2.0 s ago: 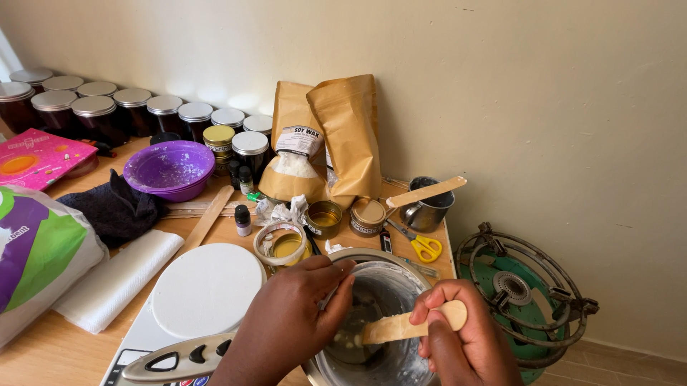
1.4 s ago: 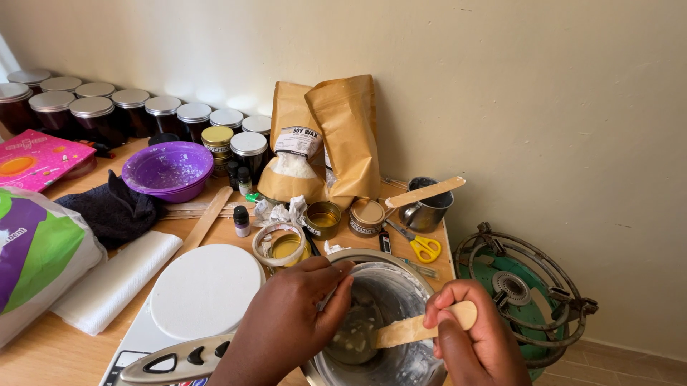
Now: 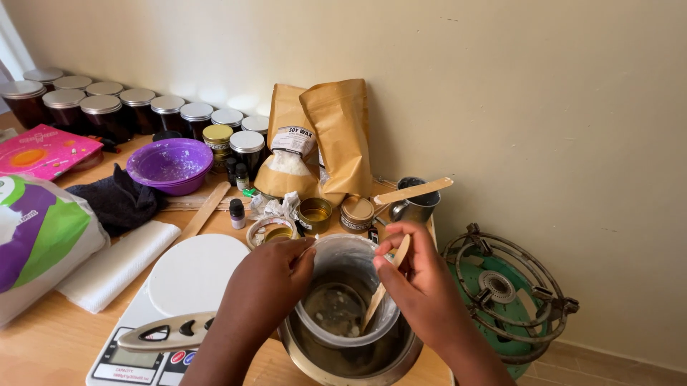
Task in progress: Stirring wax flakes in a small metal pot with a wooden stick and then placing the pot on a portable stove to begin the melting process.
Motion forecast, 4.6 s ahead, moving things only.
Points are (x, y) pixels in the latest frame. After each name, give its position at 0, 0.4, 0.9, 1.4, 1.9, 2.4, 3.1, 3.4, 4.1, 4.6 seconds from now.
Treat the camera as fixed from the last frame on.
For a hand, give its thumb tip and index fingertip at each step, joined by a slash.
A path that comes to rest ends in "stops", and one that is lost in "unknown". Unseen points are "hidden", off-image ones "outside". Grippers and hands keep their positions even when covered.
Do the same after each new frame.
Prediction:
clear plastic measuring jug: (346, 293) (346, 307) (337, 305) (336, 293) stops
wooden stirring stick: (385, 283) (372, 293) (314, 303) (303, 305) stops
clear lighter with blue top: (406, 262) (406, 262) (406, 262) (411, 274) (463, 276) (477, 280) (480, 285) (481, 283) (530, 281) (524, 282)
left hand: (312, 252)/(312, 243) (308, 264)/(310, 250) (272, 281)/(284, 263) (335, 308)/(331, 289) (497, 286)/(461, 289) (492, 292)/(495, 303) (494, 295)/(485, 316) (494, 294)/(500, 306) (496, 289)/(509, 307) (493, 292)/(502, 307)
right hand: (383, 261)/(385, 236) (485, 253)/(464, 252) (449, 268)/(438, 267) (410, 285)/(421, 286) (488, 290)/(482, 292) (491, 342)/(489, 332) (501, 337)/(503, 356) (485, 344)/(495, 355) (534, 274)/(518, 281) (541, 269)/(541, 303)

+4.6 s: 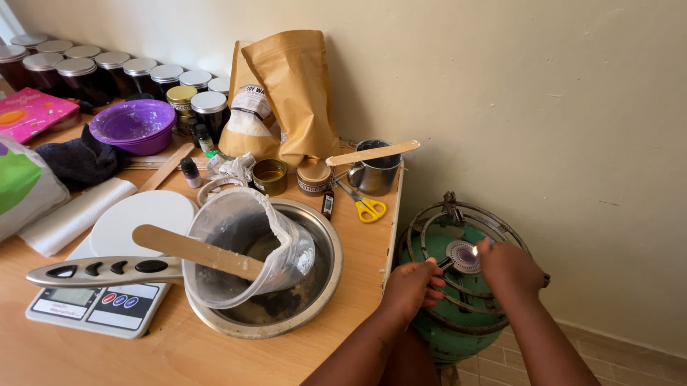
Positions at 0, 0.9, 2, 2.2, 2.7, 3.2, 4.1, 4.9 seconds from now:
clear plastic measuring jug: (248, 249) (248, 249) (359, 199) (426, 193) (489, 213) (487, 210) (488, 207) (497, 204)
wooden stirring stick: (199, 253) (199, 253) (309, 208) (385, 197) (456, 216) (453, 210) (453, 209) (432, 187)
metal saucepan with gray handle: (265, 270) (265, 270) (372, 236) (435, 230) (499, 243) (493, 239) (492, 240) (501, 232)
clear lighter with blue top: (482, 253) (353, 238) stops
left hand: (432, 259)/(442, 275) (90, 327)/(33, 345) (193, 209)/(208, 205) (274, 185)/(286, 179) (378, 203)/(389, 206) (383, 198)/(392, 206) (381, 199)/(382, 191) (424, 228)/(420, 213)
right hand: (493, 239)/(492, 275) (367, 241)/(358, 238) (452, 211)/(444, 214) (505, 206)/(505, 213) (553, 228)/(553, 226) (548, 233)/(549, 229) (550, 231)/(548, 225) (433, 199)/(440, 176)

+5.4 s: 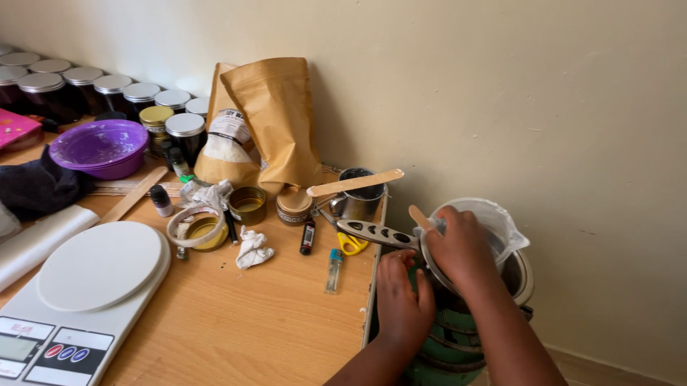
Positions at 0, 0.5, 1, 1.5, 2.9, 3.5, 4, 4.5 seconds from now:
clear plastic measuring jug: (483, 234) (487, 233) (495, 239) (478, 255) (473, 248) (473, 250) (476, 253) (479, 255)
wooden stirring stick: (421, 219) (419, 207) (435, 213) (498, 261) (478, 267) (486, 263) (503, 268) (515, 266)
metal saucepan with gray handle: (483, 274) (481, 269) (469, 271) (475, 270) (474, 264) stops
left hand: (418, 272)/(417, 260) (429, 278)/(431, 263) (425, 275)/(427, 260) (432, 274)/(424, 251) (429, 268)/(431, 260) (443, 286)/(436, 287) (439, 285)/(438, 281) (445, 282)/(438, 281)
right hand: (432, 229)/(439, 217) (430, 223)/(427, 222) (443, 234)/(444, 232) (489, 266)/(478, 247) (491, 259)/(487, 250) (514, 258)/(501, 252) (534, 264)/(520, 259) (564, 266)/(545, 261)

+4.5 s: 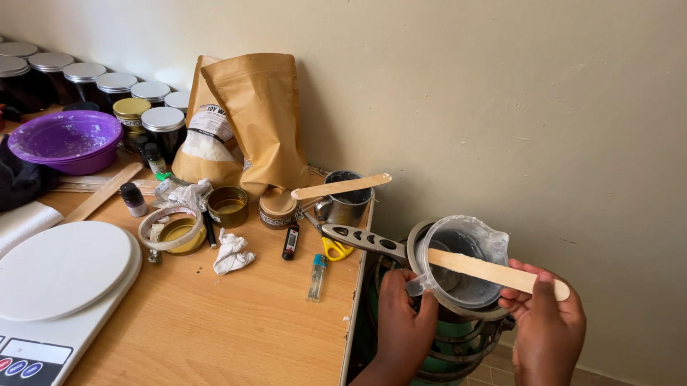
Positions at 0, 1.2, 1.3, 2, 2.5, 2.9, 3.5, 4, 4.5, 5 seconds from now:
wooden stirring stick: (497, 274) (502, 313) (511, 317) (471, 303) (503, 330) (544, 323) (497, 290) (483, 258) (470, 260) (465, 265)
left hand: (427, 290)/(420, 288) (441, 288)/(429, 274) (441, 287)/(430, 274) (441, 289)/(429, 277) (439, 289)/(428, 278) (437, 291)/(429, 277) (434, 289)/(427, 275) (424, 284)/(421, 270) (427, 282)/(424, 266) (420, 288)/(425, 270)
right hand: (545, 275)/(526, 269) (533, 313)/(522, 317) (552, 319)/(541, 323) (476, 317)/(468, 307) (536, 367)/(519, 355) (597, 327)/(564, 317) (518, 290)/(505, 286) (503, 258)/(492, 254) (499, 255)/(482, 253) (489, 257)/(475, 256)

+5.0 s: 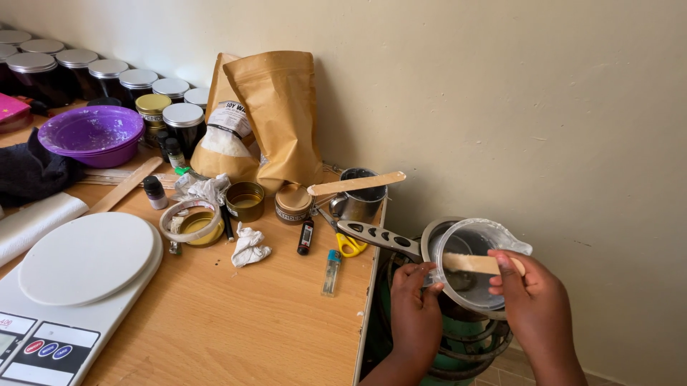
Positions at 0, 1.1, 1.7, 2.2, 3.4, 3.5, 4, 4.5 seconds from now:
wooden stirring stick: (481, 264) (495, 277) (491, 277) (501, 258) (496, 256) (498, 257) (498, 260) (501, 265)
left hand: (434, 286)/(440, 268) (450, 280)/(440, 267) (450, 279)/(440, 265) (445, 277)/(437, 263) (438, 277)/(427, 255) stops
right hand: (506, 256)/(491, 255) (519, 264)/(504, 265) (515, 270)/(511, 270) (519, 244)/(532, 235) (518, 246)/(511, 243) (519, 246)/(514, 243) (521, 253)/(516, 247) (524, 258)/(518, 253)

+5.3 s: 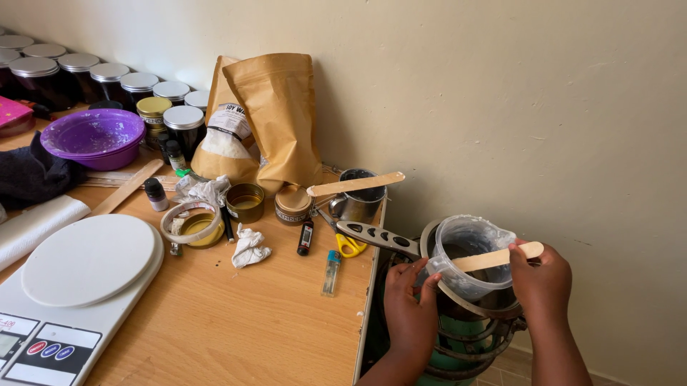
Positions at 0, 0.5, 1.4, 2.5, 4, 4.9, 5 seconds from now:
clear plastic measuring jug: (474, 256) (471, 255) (484, 252) (484, 266) (489, 269) stops
wooden stirring stick: (496, 258) (492, 255) (509, 254) (501, 271) (507, 277) (505, 273) (496, 278)
left hand: (435, 274)/(429, 259) (426, 277)/(426, 264) (417, 295)/(429, 272) (427, 291)/(438, 265) (426, 294)/(442, 271) stops
right hand: (517, 249)/(512, 245) (516, 247)/(514, 242) (536, 251)/(543, 243) (532, 270)/(533, 267) (526, 275)/(522, 269) (530, 273)/(526, 266) (519, 274)/(515, 268)

